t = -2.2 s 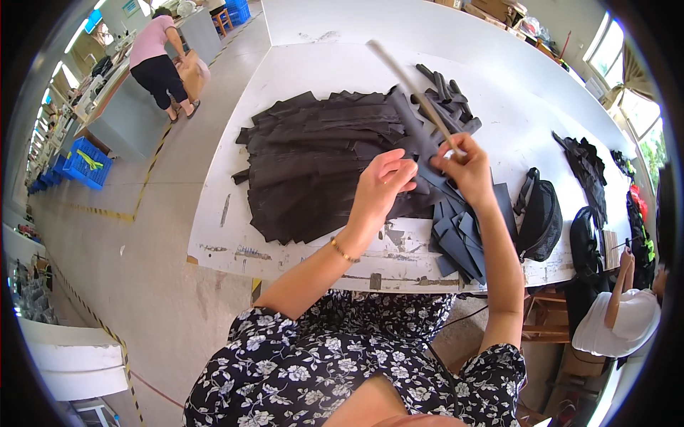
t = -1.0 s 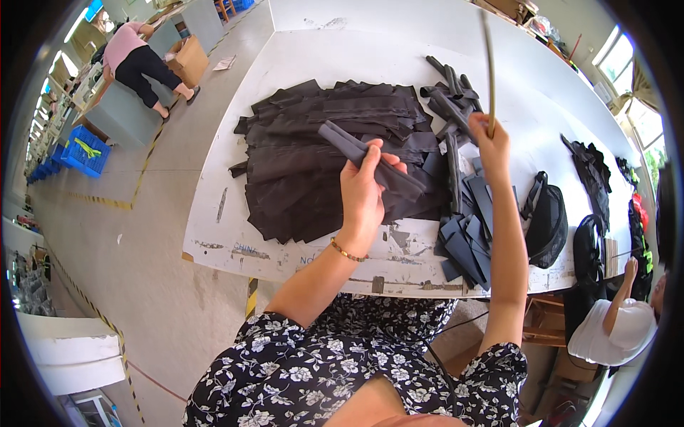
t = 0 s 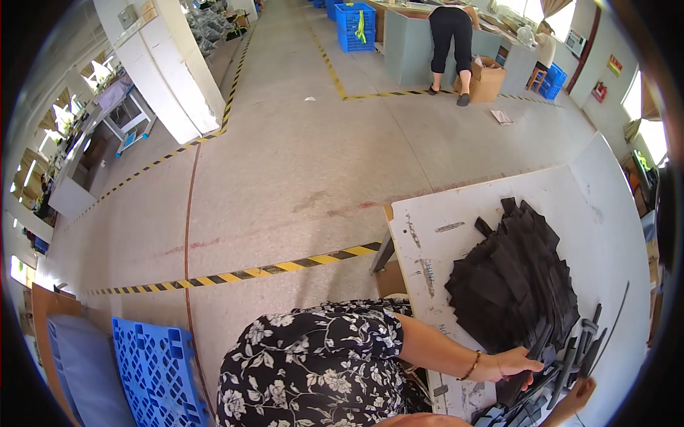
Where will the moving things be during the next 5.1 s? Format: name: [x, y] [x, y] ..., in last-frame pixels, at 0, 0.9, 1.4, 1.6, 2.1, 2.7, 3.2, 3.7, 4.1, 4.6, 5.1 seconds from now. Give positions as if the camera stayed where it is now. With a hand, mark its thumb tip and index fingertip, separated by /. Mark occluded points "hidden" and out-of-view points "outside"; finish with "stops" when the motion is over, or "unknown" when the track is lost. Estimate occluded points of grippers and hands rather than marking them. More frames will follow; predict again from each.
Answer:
wooden stick: [609, 331] [543, 377] [560, 351] [573, 400] [596, 374] hidden hidden [606, 324] [545, 357] [396, 385] hidden
dark gray fabric tube: [529, 358] [531, 362] [533, 364] [559, 403] [580, 376] hidden hidden hidden hidden hidden hidden
bunch of dark gray fabric tubes: [577, 352] [577, 352] [577, 352] [577, 352] [576, 364] [573, 360] [590, 317] [585, 342] outside [398, 390] [412, 367]
left hand: [543, 364]/[537, 369] [541, 361]/[548, 360] [547, 343]/[549, 354] [550, 333]/[554, 335] [540, 350]/[542, 353] [519, 382]/[519, 388] [509, 393]/[508, 400] [507, 399]/[506, 405] outside [387, 374]/[394, 373] [390, 368]/[401, 375]
right hand: [584, 379]/[588, 376] [526, 389]/[530, 394] [524, 394]/[529, 390] [538, 413]/[534, 416] [558, 398]/[572, 395] [564, 385]/[570, 380] [583, 324]/[596, 337] [578, 352]/[577, 355] outside [387, 410]/[405, 401] [420, 382]/[451, 371]

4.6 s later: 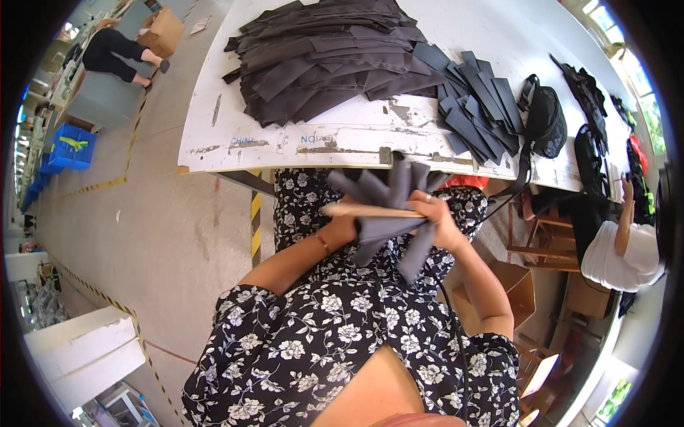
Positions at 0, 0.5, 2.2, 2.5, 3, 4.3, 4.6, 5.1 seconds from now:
wooden stick: [376, 211] hidden [421, 219] [532, 119] [423, 47] [432, 116] [412, 142] [416, 144]
bunch of dark gray fabric tubes: [387, 211] [380, 186] hidden hidden hidden hidden hidden hidden
left hand: [375, 214]/[379, 206] [365, 210]/[377, 201] [413, 180]/[416, 164] [424, 189]/[431, 183] unknown
right hand: [406, 230]/[401, 208] [398, 182]/[398, 146] [462, 232]/[460, 231] [486, 126]/[475, 127] [455, 90]/[453, 81] [453, 174]/[443, 171] [440, 195]/[434, 192] [435, 199]/[428, 193]

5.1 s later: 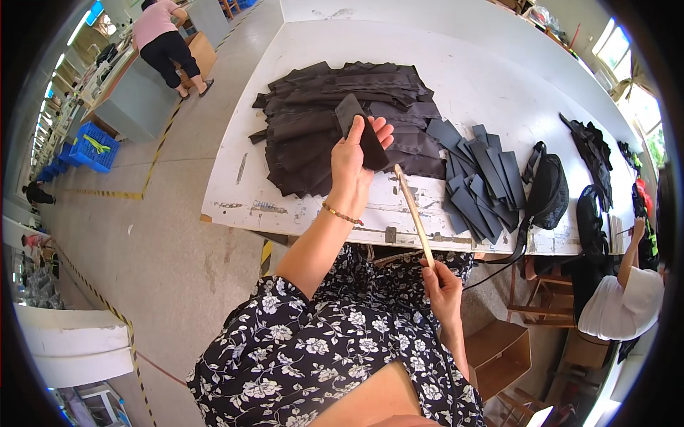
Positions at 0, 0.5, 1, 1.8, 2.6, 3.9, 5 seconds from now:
wooden stick: [415, 219] [413, 218] [407, 218] [386, 173] [411, 216] [470, 163] [482, 100]
dark gray fabric tube: [361, 132] [366, 132] [365, 131] [377, 182] [399, 178] [428, 232] [451, 168]
left hand: [359, 116]/[371, 122] [367, 120]/[380, 124] [376, 127]/[385, 129] [388, 181]/[401, 182] [404, 172]/[419, 178] [429, 219]/[429, 213] [411, 242]/[416, 249]
right hand: [428, 268]/[422, 262] [431, 269]/[419, 265] [429, 270]/[416, 269] [402, 227]/[401, 225] [422, 267]/[414, 276] [435, 220]/[445, 213] [479, 138]/[475, 155]

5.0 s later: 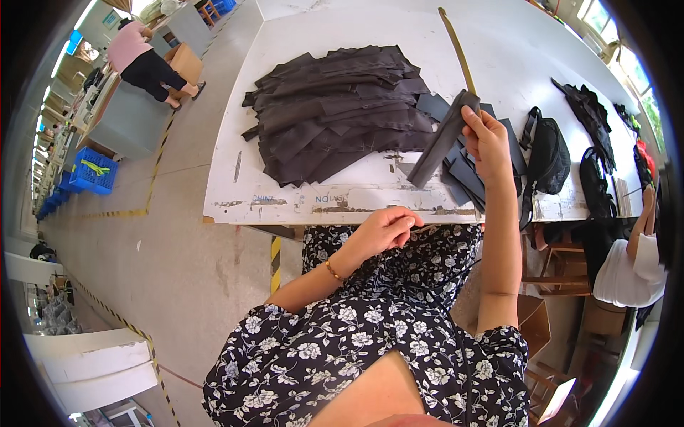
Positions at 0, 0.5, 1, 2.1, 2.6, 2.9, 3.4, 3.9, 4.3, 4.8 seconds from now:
wooden stick: [464, 66] [491, 166] [392, 219] hidden [457, 134] stops
dark gray fabric tube: [444, 139] [430, 219] hidden hidden hidden hidden hidden hidden hidden hidden
left hand: [413, 218]/[419, 224] [394, 210]/[398, 206] [400, 249]/[403, 223] [332, 227]/[328, 203] [471, 228]/[493, 195] [445, 231]/[484, 211] [485, 238]/[493, 231] [483, 236]/[493, 224] [481, 233]/[500, 216] [451, 226]/[484, 210]
right hand: [467, 105]/[466, 123] [452, 216]/[455, 213] [426, 236]/[431, 218] [469, 186]/[474, 178] [480, 231]/[474, 231] [445, 197]/[446, 193] [471, 221]/[470, 218] [476, 219]/[475, 215] [485, 226]/[484, 221] [448, 228]/[446, 218]

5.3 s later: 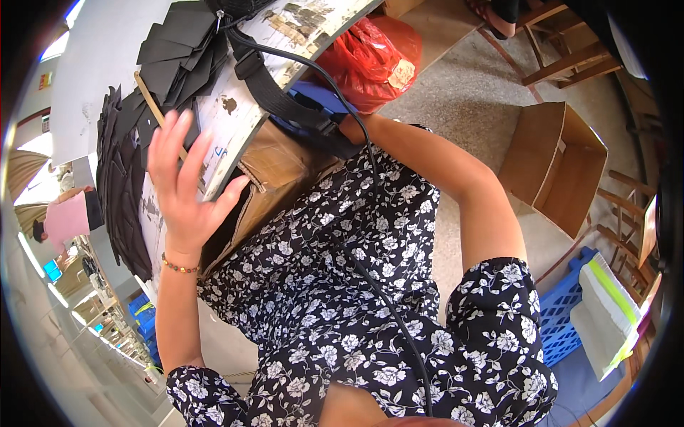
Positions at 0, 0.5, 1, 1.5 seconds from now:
blue fabric bag: [318, 112] [321, 116] [332, 111] [332, 111]
left hand: [227, 172]/[204, 136] [307, 113]/[305, 124] [309, 70]/[291, 65] [282, 42]/[282, 43]
right hand: [306, 123]/[292, 111] [352, 121]/[352, 121] [343, 43]/[354, 27] [377, 39]/[374, 48]

